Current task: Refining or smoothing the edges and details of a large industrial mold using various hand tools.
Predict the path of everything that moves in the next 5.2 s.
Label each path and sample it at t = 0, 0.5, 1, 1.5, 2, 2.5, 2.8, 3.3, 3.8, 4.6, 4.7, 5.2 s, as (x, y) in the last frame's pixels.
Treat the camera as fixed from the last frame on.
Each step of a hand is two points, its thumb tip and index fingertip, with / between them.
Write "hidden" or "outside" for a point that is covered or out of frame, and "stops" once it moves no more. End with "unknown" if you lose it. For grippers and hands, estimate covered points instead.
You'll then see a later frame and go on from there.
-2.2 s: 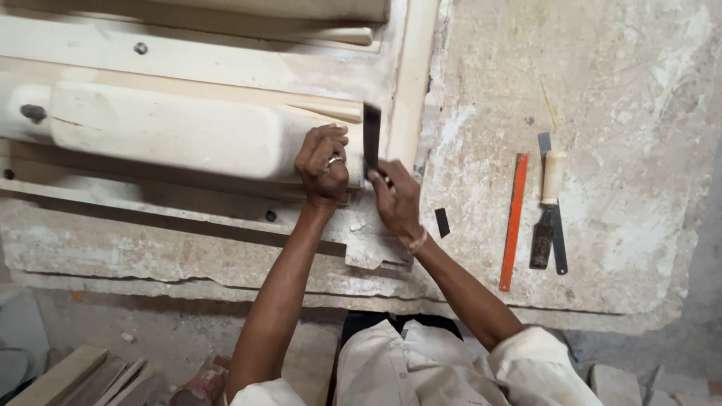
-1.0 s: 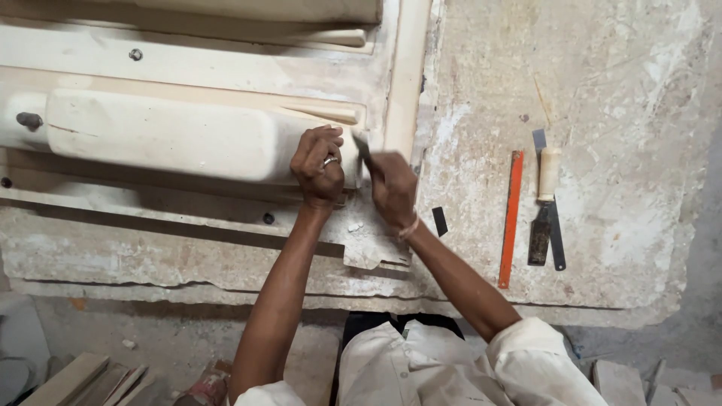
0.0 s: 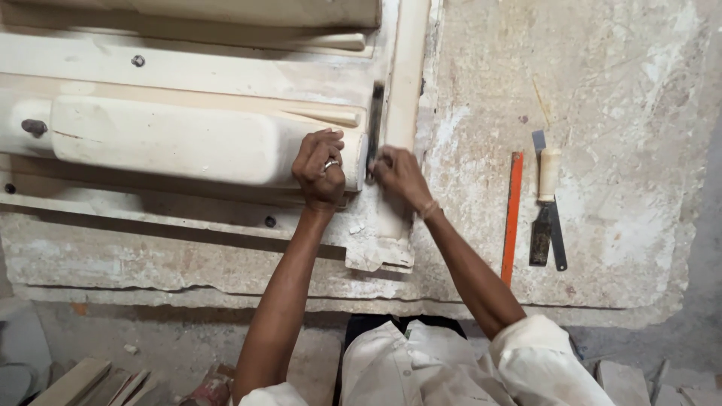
medium-length dark hacksaw blade: (375, 131) (373, 132) (371, 144) (373, 155) (373, 145) (369, 127) (364, 111) (360, 154) (358, 178) (369, 121) (364, 145) (365, 153)
right hand: (375, 166)/(377, 170) (372, 173)/(377, 178) (371, 180)/(374, 187) (372, 188)/(375, 196) (368, 176)/(377, 185) (370, 159)/(369, 173) (368, 151)/(367, 153) (372, 159)/(366, 161) (373, 167)/(366, 166) (368, 158)/(367, 166) (367, 169)/(367, 180) (366, 177)/(369, 190)

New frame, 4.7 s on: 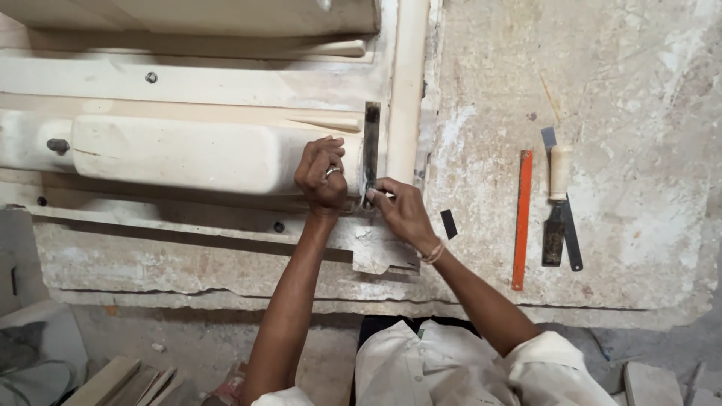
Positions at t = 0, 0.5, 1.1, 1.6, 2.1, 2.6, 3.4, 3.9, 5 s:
medium-length dark hacksaw blade: (370, 153) (370, 161) (385, 119) (386, 153) (379, 142) (379, 138) (377, 159) (459, 180) (461, 180)
short black blade piece: (449, 224) (449, 224) (449, 224) (449, 224) (449, 224) (449, 224) (449, 224) (449, 224) (377, 150)
right hand: (373, 177)/(374, 188) (372, 185)/(376, 197) (376, 167)/(377, 176) (382, 184)/(379, 180) (380, 170)/(379, 172) (382, 163)/(385, 173) (382, 195)/(389, 204) (454, 208)/(458, 216) (385, 154)/(388, 148)

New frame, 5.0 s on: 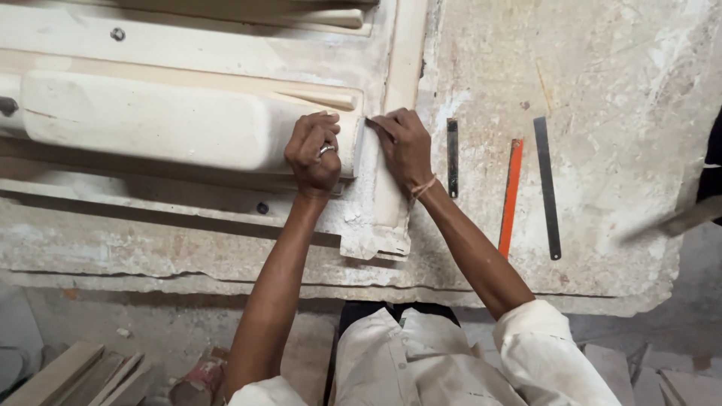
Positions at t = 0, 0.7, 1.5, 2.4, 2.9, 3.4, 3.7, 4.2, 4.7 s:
short black blade piece: (369, 121) (366, 123) (377, 150) (365, 142) (361, 172) (366, 123) (369, 122) (377, 124) (372, 132)
right hand: (374, 127)/(377, 120) (375, 126)/(374, 121) (373, 160)/(369, 159) (375, 147)/(367, 142) (373, 173)/(367, 170) (375, 127)/(371, 119) (376, 127)/(372, 118) (379, 128)/(377, 119) (373, 134)/(369, 130)

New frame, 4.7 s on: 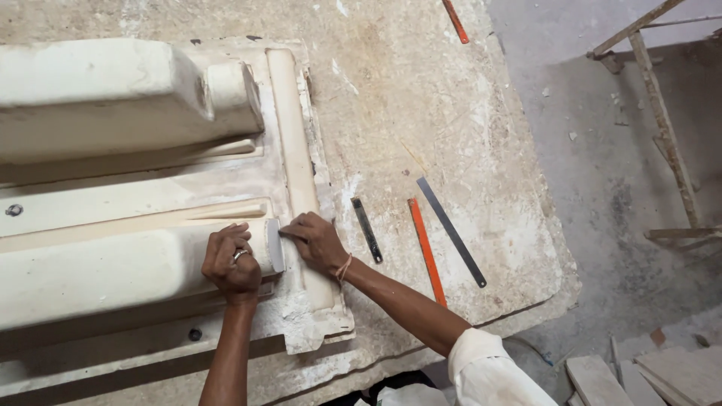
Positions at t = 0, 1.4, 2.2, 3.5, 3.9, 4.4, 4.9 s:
short black blade piece: (282, 232) (282, 252) (289, 272) (286, 248) (284, 264) (280, 229) (281, 256)
right hand: (289, 236)/(285, 233) (288, 255)/(284, 251) (290, 266)/(294, 270) (286, 242)/(286, 244) (285, 260)/(283, 264) (280, 231)/(279, 224) (287, 254)/(282, 248)

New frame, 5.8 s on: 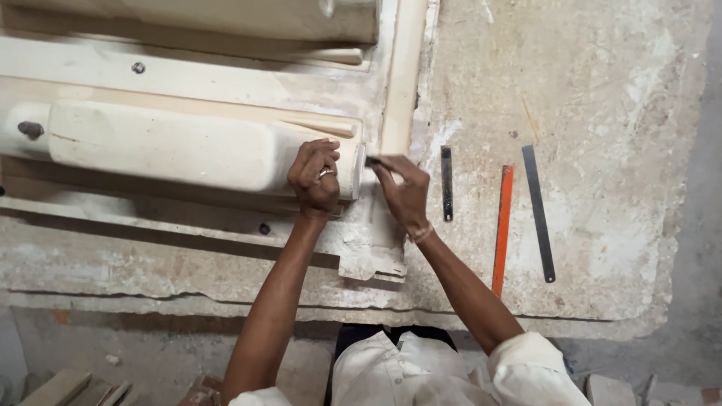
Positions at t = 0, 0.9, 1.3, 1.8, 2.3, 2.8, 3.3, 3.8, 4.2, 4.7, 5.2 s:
short black blade piece: (371, 162) (374, 154) (366, 157) (365, 177) (365, 152) (370, 173) (357, 199) (367, 148) (364, 161) (388, 214) (470, 218)
right hand: (368, 171)/(366, 166) (377, 156)/(379, 147) (366, 163)/(364, 159) (368, 176)/(364, 167) (365, 159)/(364, 149) (369, 179)/(365, 172) (365, 200)/(364, 191) (375, 155)/(370, 144) (372, 162)/(363, 154) (382, 227)/(380, 221) (471, 226)/(472, 216)

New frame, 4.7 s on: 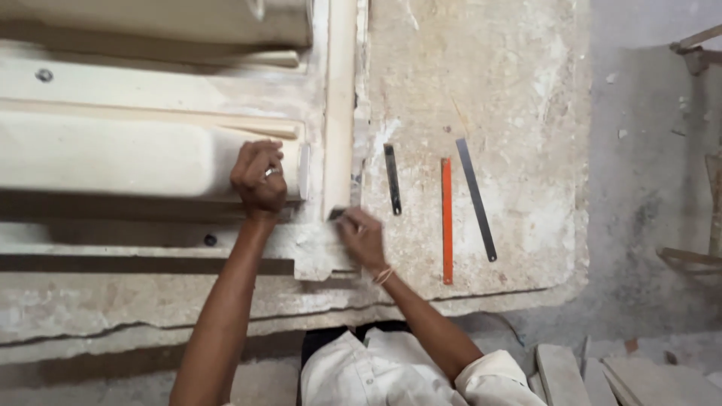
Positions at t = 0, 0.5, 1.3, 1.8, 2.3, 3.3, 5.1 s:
short black blade piece: (336, 214) (417, 210) (412, 221) (417, 231) (417, 231) hidden hidden
left hand: (271, 167)/(277, 165) (271, 166)/(279, 166) (270, 177)/(280, 172) (296, 147)/(303, 148) (511, 216)/(522, 215) outside unknown
right hand: (333, 228)/(329, 222) (418, 217)/(419, 208) (407, 228)/(422, 224) (405, 300)/(407, 299) (450, 351)/(445, 348) (598, 347)/(589, 344) (662, 319)/(666, 329)

